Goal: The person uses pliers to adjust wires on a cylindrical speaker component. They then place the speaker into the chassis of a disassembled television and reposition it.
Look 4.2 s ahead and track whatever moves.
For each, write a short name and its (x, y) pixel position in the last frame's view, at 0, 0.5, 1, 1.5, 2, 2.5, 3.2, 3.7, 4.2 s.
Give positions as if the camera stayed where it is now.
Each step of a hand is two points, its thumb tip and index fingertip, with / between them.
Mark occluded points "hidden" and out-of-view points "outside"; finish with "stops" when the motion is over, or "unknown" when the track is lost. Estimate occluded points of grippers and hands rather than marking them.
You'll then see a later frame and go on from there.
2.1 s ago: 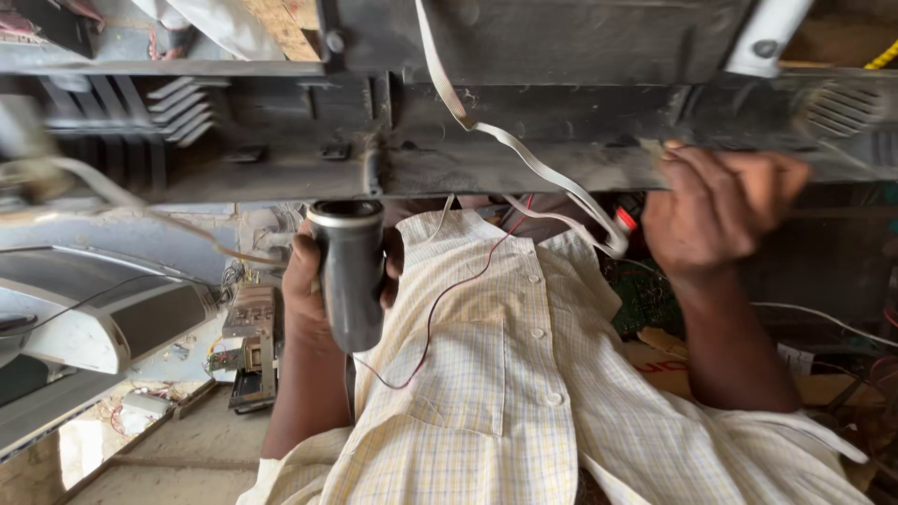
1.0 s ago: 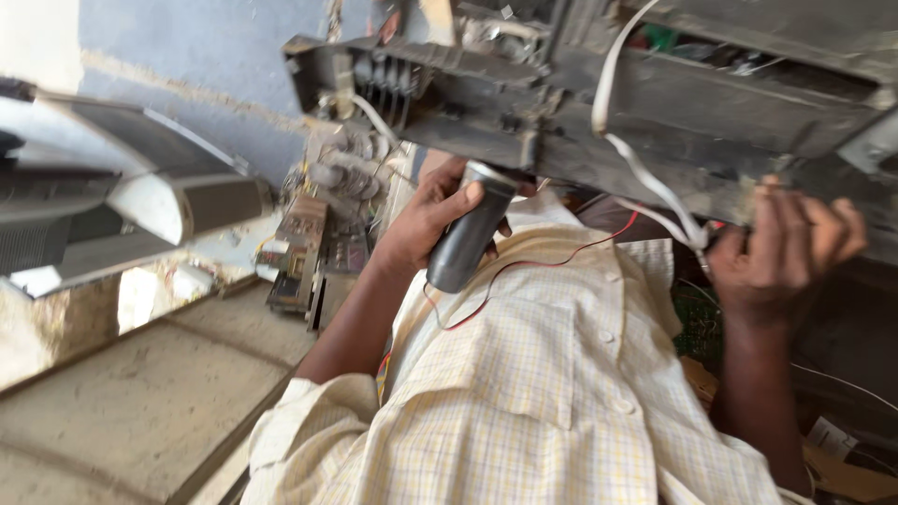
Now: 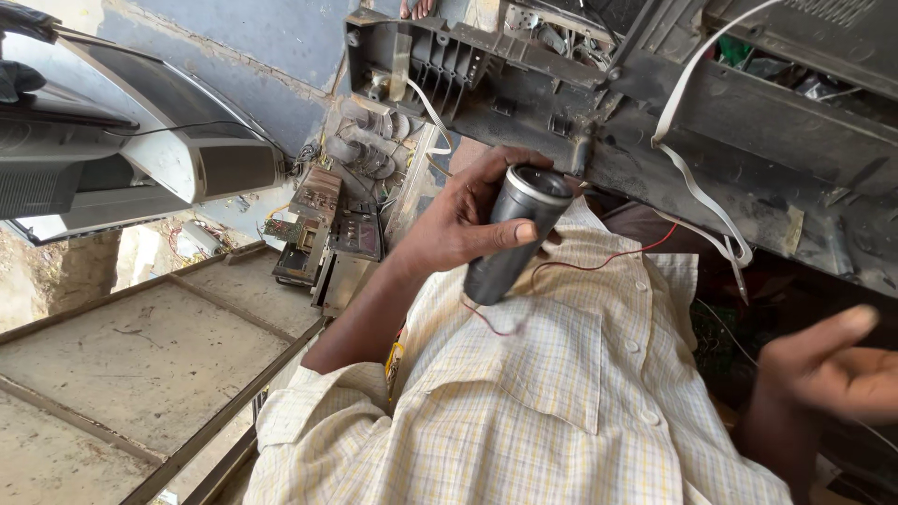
black cylindrical speaker with silver rim and red wire: (515, 233) (536, 170) (522, 146) (551, 139) (612, 124) (591, 104) (575, 93) (578, 91) (586, 95)
left hand: (531, 232)/(547, 164) (517, 150)/(500, 102) (475, 129)/(468, 106) (545, 137)/(493, 100) (585, 170)/(533, 98) (469, 111)/(349, 73) (498, 114)/(345, 51) (504, 109)/(357, 68) (504, 111)/(452, 63)
right hand: (776, 341)/outside (560, 264)/(594, 150) (698, 202)/(635, 144) (571, 206)/(614, 137) (646, 165)/(667, 93) (626, 156)/(641, 68) (597, 158)/(624, 71) (615, 151)/(632, 77) (617, 157)/(636, 96)

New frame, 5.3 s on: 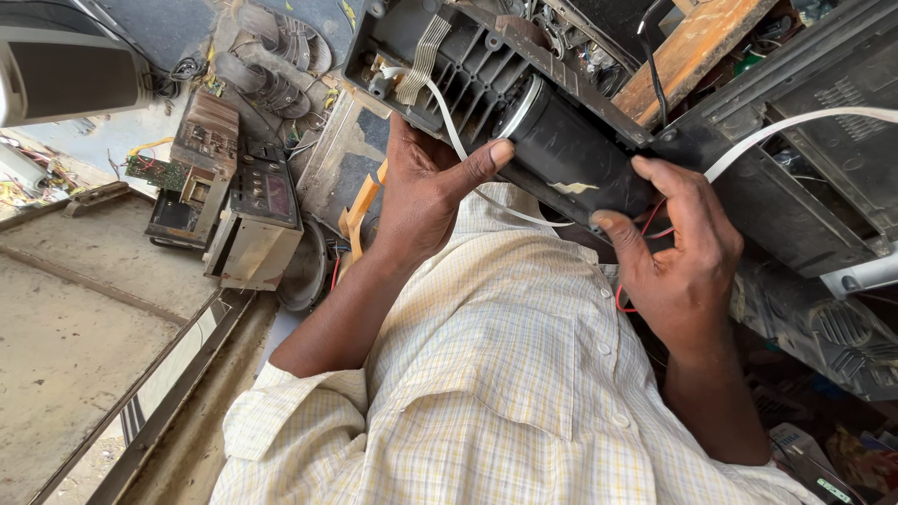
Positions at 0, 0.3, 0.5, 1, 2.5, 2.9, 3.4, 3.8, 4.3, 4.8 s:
black cylindrical speaker with silver rim and red wire: (575, 154) (573, 152) (576, 155) (575, 153) (703, 324) (894, 420) (787, 346) (776, 339) (766, 313) (782, 310)
left hand: (499, 154)/(450, 91) (499, 155)/(448, 86) (500, 158)/(452, 83) (500, 158)/(455, 84) (392, 116)/(409, 55) (333, 119)/(264, 46) (770, 387)/(772, 313) (749, 344)/(759, 301) (762, 322)/(750, 288) (774, 323)/(782, 278)
right hand: (595, 208)/(643, 160) (591, 217)/(643, 164) (586, 219)/(642, 165) (592, 216)/(642, 164) (748, 374)/(808, 325) (814, 437)/(826, 404) (716, 358)/(722, 341) (692, 376)/(706, 375) (763, 345)/(796, 346) (779, 340)/(801, 340)

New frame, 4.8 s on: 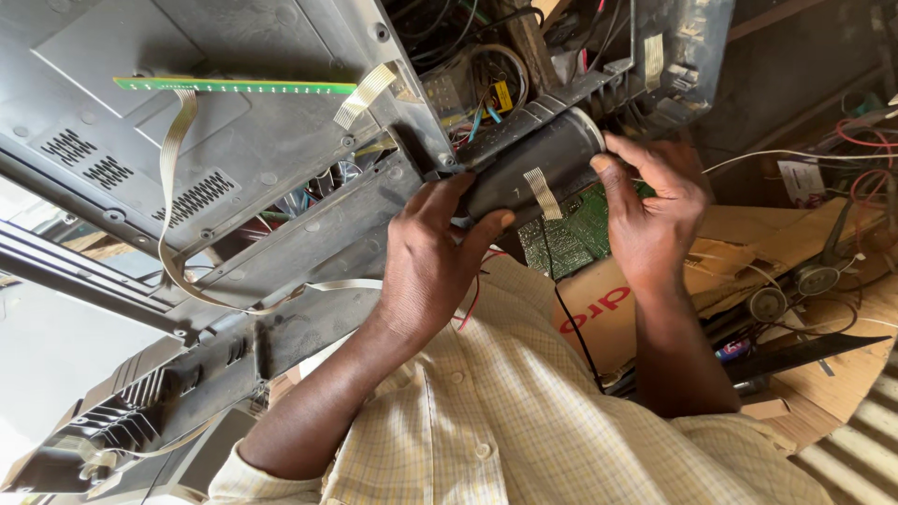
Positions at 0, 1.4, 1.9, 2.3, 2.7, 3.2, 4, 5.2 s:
black cylindrical speaker with silver rim and red wire: (530, 168) (519, 178) (546, 162) stops
left hand: (508, 214)/(470, 175) (504, 223)/(453, 160) (556, 207)/(515, 106) (561, 205)/(531, 101) (569, 198)/(540, 93) (570, 185)/(538, 114) (564, 196)/(533, 109) (506, 228)/(452, 160)
right hand: (598, 160)/(610, 137) (585, 182)/(714, 94) (581, 181)/(704, 89) (585, 179)/(699, 86) (595, 166)/(690, 88) (584, 161)/(699, 82) (596, 163)/(709, 85) (601, 169)/(741, 22)

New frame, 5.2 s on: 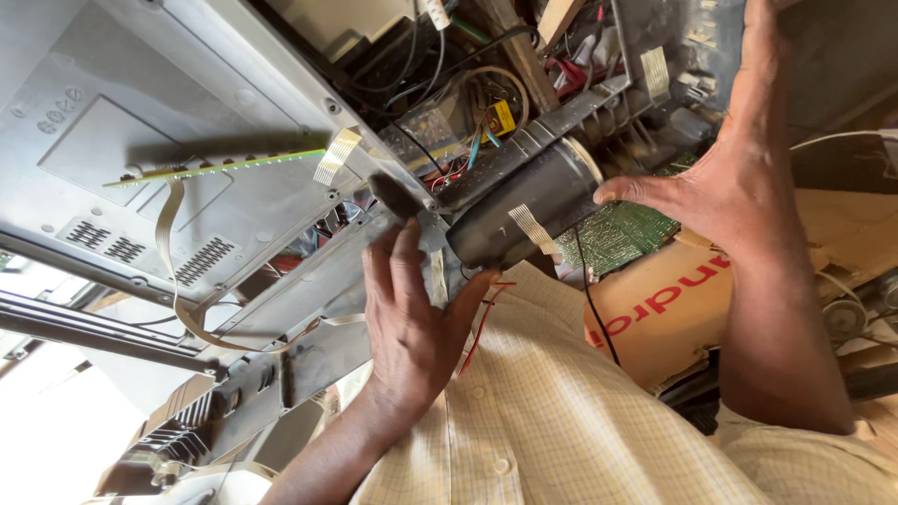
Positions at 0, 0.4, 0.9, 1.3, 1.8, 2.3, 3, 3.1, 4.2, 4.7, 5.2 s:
black cylindrical speaker with silver rim and red wire: (523, 208) (530, 200) (543, 194) (540, 195) (540, 200) (494, 286) (415, 358) (413, 357) (419, 328) (402, 356) (406, 351)
left hand: (490, 278)/(418, 217) (505, 274)/(448, 178) (540, 261)/(506, 136) (512, 271)/(492, 206) (519, 266)/(473, 204) (478, 356)/(446, 253) (465, 380)/(397, 289) (463, 375)/(388, 292) (456, 366)/(393, 264) (396, 357)/(394, 256) (418, 360)/(373, 269)
right hand: (601, 201)/(759, 26) (603, 208)/(588, 105) (625, 199)/(573, 100) (627, 210)/(579, 135) (625, 206)/(592, 144) (578, 330)/(557, 242) (456, 404)/(398, 315) (456, 402)/(398, 312) (453, 338)/(433, 277) (421, 340)/(412, 292) (432, 322)/(423, 296)

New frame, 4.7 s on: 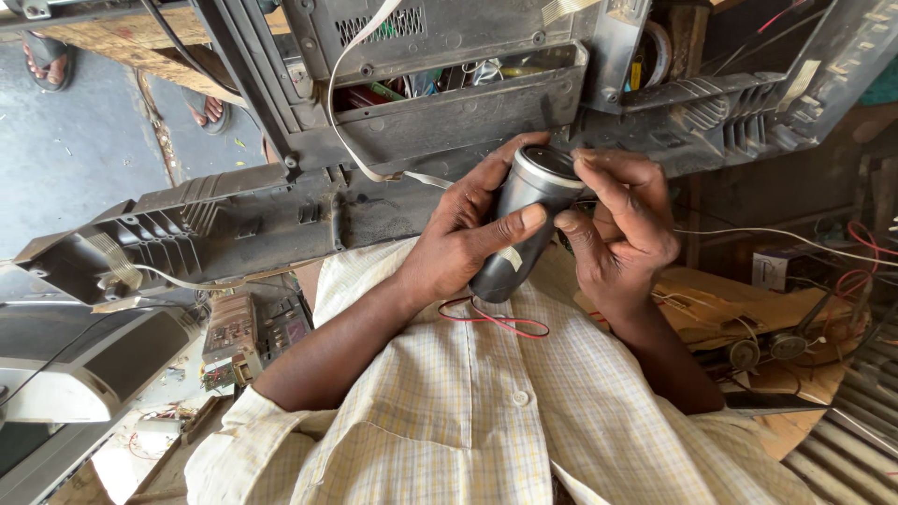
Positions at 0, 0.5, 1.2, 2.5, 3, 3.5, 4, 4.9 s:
black cylindrical speaker with silver rim and red wire: (522, 224) (519, 225) (512, 232) (507, 245) (505, 251) (505, 254) (505, 245) (520, 232)
left hand: (538, 215)/(542, 136) (540, 232)/(522, 138) (517, 206)/(527, 141) (520, 221)/(531, 166) (512, 221)/(527, 164) (503, 219)/(530, 173) (497, 202)/(534, 167) (556, 238)/(521, 168)
right hand: (553, 213)/(580, 161) (560, 205)/(568, 176) (549, 218)/(568, 177) (536, 242)/(551, 190) (537, 249)/(557, 197) (531, 255)/(558, 209) (526, 245)/(549, 198) (558, 212)/(551, 164)

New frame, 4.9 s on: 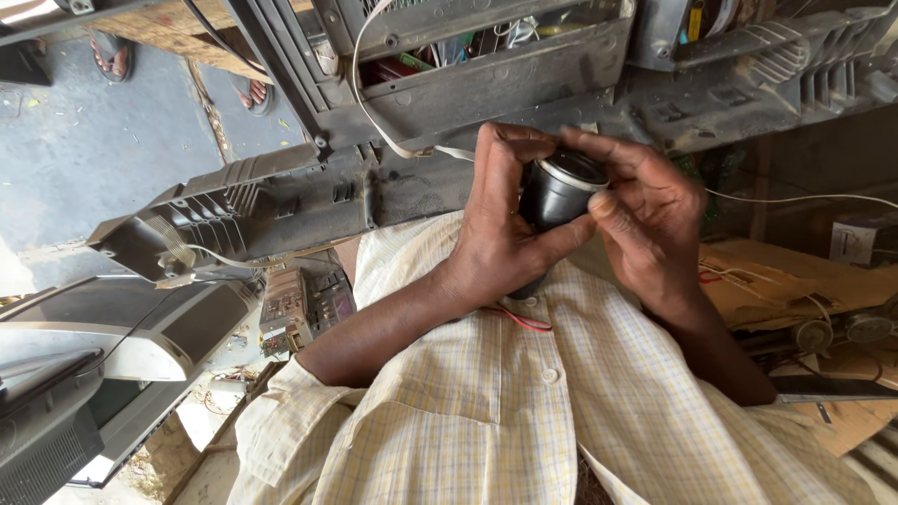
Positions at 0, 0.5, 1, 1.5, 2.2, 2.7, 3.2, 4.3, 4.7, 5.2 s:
black cylindrical speaker with silver rim and red wire: (550, 210) (560, 213) (569, 222) (563, 220) (564, 222) (577, 232) (576, 242) (549, 233) (548, 231) (531, 237)
left hand: (590, 217)/(551, 142) (604, 244)/(584, 143) (605, 256)/(586, 150) (612, 250)/(590, 160) (584, 229)/(576, 140) (591, 241)/(578, 172) (595, 252)/(585, 176) (572, 234)/(572, 171) (572, 235)/(569, 177) (542, 235)/(540, 191)
right hand: (592, 188)/(586, 136) (607, 204)/(583, 150) (630, 218)/(597, 156) (618, 199)/(607, 171) (624, 202)/(612, 162) (638, 241)/(590, 166) (637, 252)/(597, 179) (584, 218)/(583, 179) (581, 223)/(593, 185) (551, 234)/(572, 203)

